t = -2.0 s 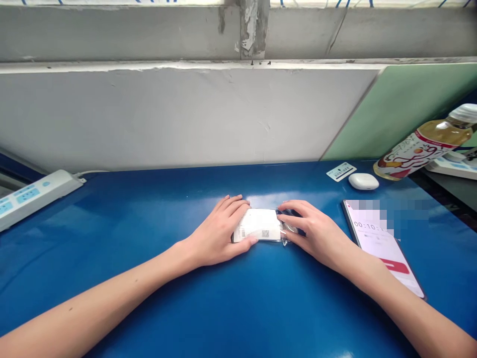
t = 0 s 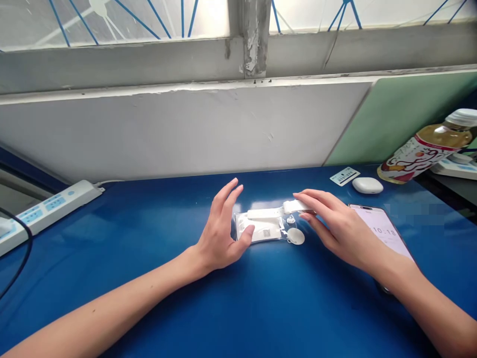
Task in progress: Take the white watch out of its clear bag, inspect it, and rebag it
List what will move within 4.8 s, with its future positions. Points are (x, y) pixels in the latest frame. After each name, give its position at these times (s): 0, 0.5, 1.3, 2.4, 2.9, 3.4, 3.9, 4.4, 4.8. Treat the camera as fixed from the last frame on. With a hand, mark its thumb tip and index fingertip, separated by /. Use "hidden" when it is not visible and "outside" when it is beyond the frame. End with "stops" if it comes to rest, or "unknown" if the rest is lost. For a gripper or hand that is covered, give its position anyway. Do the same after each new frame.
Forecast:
white wristwatch: (289, 208) (297, 231) (270, 210) (269, 214) (271, 219) (290, 193) (271, 199) (268, 211) (271, 216)
clear plastic bag with white card and round tag: (260, 227) (249, 224) stops
left hand: (249, 224)/(246, 189) (274, 252)/(278, 259) (278, 226)/(294, 247) (267, 220)/(280, 242) (282, 245)/(293, 248) (271, 259)/(302, 242) (275, 223)/(278, 202) (285, 227)/(294, 232) (288, 230)/(302, 245)
right hand: (307, 215)/(294, 197) (296, 233)/(285, 222) (274, 180)/(250, 192) (269, 188)/(268, 197) (258, 200)/(248, 197) (298, 163)/(279, 169) (273, 183)/(269, 185) (259, 193)/(252, 195) (268, 181)/(251, 194)

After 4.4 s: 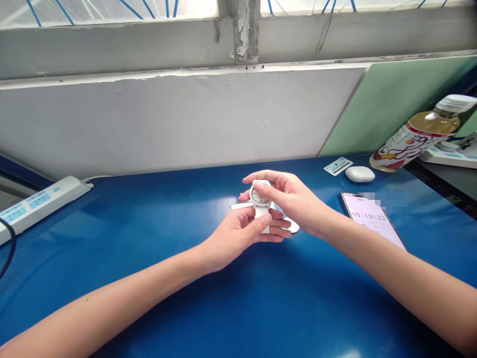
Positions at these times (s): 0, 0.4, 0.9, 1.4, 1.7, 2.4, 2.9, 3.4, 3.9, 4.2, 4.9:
white wristwatch: (261, 200) (264, 204) (261, 198) (265, 213) (272, 213) (291, 210) (279, 211) (276, 210) (271, 210) hidden hidden
clear plastic bag with white card and round tag: (250, 212) (250, 212) (250, 212) (250, 212) (264, 222) (259, 216) stops
left hand: (277, 215)/(287, 219) (280, 217)/(294, 232) (270, 204)/(276, 220) (253, 216)/(262, 196) (264, 225)/(259, 189) (258, 228)/(261, 205) (256, 227)/(259, 206) (256, 227)/(258, 205) (256, 228)/(259, 206) (258, 231)/(264, 207) (259, 241)/(262, 206)
right hand: (251, 182)/(245, 185) (260, 170)/(243, 184) (264, 161)/(240, 180) (286, 227)/(263, 208) (291, 227)/(277, 214) (308, 216)/(297, 211) (287, 220)/(275, 214) (290, 225)/(277, 218) (288, 245)/(277, 220) (286, 277)/(270, 225) (283, 249)/(272, 212)

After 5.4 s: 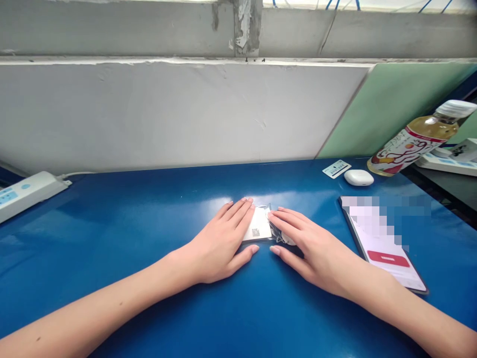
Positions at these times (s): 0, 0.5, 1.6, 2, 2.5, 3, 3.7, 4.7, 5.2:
white wristwatch: hidden hidden hidden (279, 214) (264, 221) (264, 223) (262, 221) (267, 218) (267, 220)
clear plastic bag with white card and round tag: (257, 224) (257, 225) (266, 229) (278, 220) (266, 229) (264, 231) (262, 228) (264, 224) (260, 221)
left hand: (256, 248)/(258, 211) (255, 246)/(256, 211) (252, 242)/(264, 214) (254, 248)/(249, 190) (256, 258)/(251, 203) (259, 262)/(254, 206) (257, 258)/(252, 204) (251, 239)/(252, 199) (253, 242)/(249, 205)
right hand: (276, 249)/(267, 218) (278, 248)/(264, 223) (292, 219)/(283, 217) (297, 202)/(290, 200) (279, 235)/(269, 205) (276, 254)/(270, 203) (266, 245)/(263, 201) (277, 231)/(273, 199) (288, 231)/(277, 201)

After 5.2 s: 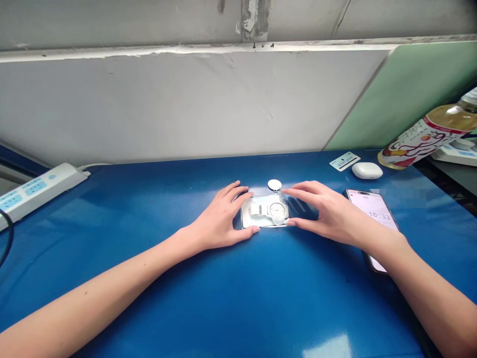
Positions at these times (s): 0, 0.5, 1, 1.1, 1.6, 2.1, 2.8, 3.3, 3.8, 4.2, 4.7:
clear plastic bag with white card and round tag: (265, 212) (266, 211) (266, 212) (267, 211) (268, 210) (270, 204) (266, 210) stops
left hand: (257, 231)/(254, 196) (258, 233)/(254, 195) (257, 232)/(252, 196) (258, 233)/(252, 196) (253, 220)/(255, 198) (251, 221)/(251, 179) (252, 226)/(254, 195) (254, 227)/(249, 196) (255, 229)/(249, 198) (252, 228)/(253, 199) (251, 231)/(254, 204)
right hand: (290, 222)/(281, 193) (292, 226)/(282, 191) (291, 226)/(282, 195) (290, 226)/(283, 196) (294, 226)/(277, 201) (297, 197)/(293, 189) (286, 224)/(280, 191) (287, 228)/(282, 193) (281, 217)/(275, 196) (291, 214)/(276, 196) (295, 217)/(273, 200)

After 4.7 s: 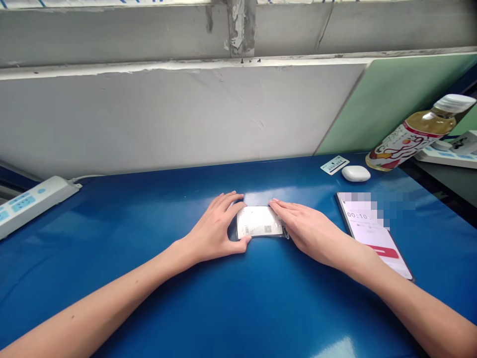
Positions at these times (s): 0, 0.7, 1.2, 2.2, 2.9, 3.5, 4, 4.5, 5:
white wristwatch: hidden hidden (284, 211) (282, 216) (285, 216) (285, 212) (285, 200) (302, 183) (292, 196)
left hand: (247, 238)/(249, 210) (245, 234)/(246, 206) (247, 233)/(249, 204) (253, 237)/(250, 203) (253, 238)/(248, 206) (255, 244)/(249, 206) (250, 238)/(249, 208) (250, 235)/(250, 203) (249, 225)/(243, 185)
right hand: (289, 222)/(267, 206) (286, 214)/(279, 216) (280, 222)/(272, 205) (294, 216)/(289, 211) (284, 225)/(279, 212) (284, 221)/(279, 212) (295, 201)/(287, 197) (318, 182)/(307, 173) (297, 202)/(289, 191)

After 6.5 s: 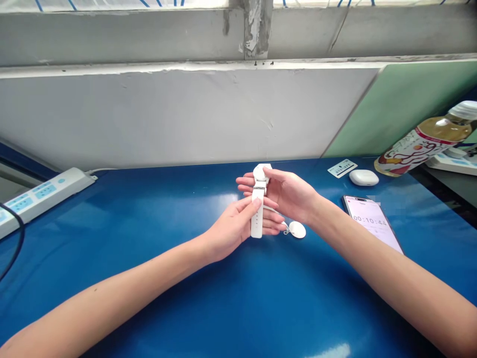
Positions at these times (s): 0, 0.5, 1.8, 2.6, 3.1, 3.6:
white wristwatch: (259, 192) (262, 191) (266, 196) (265, 198) (266, 198) (274, 179)
left hand: (264, 197)/(277, 209) (268, 207)/(283, 225) (272, 209)/(281, 212) (274, 214)/(286, 219) (274, 214)/(286, 219) (258, 192)/(276, 199)
right hand: (262, 171)/(246, 174) (266, 162)/(243, 175) (262, 159)/(262, 175) (257, 179)/(247, 177) (271, 162)/(249, 169) (271, 154)/(272, 161)

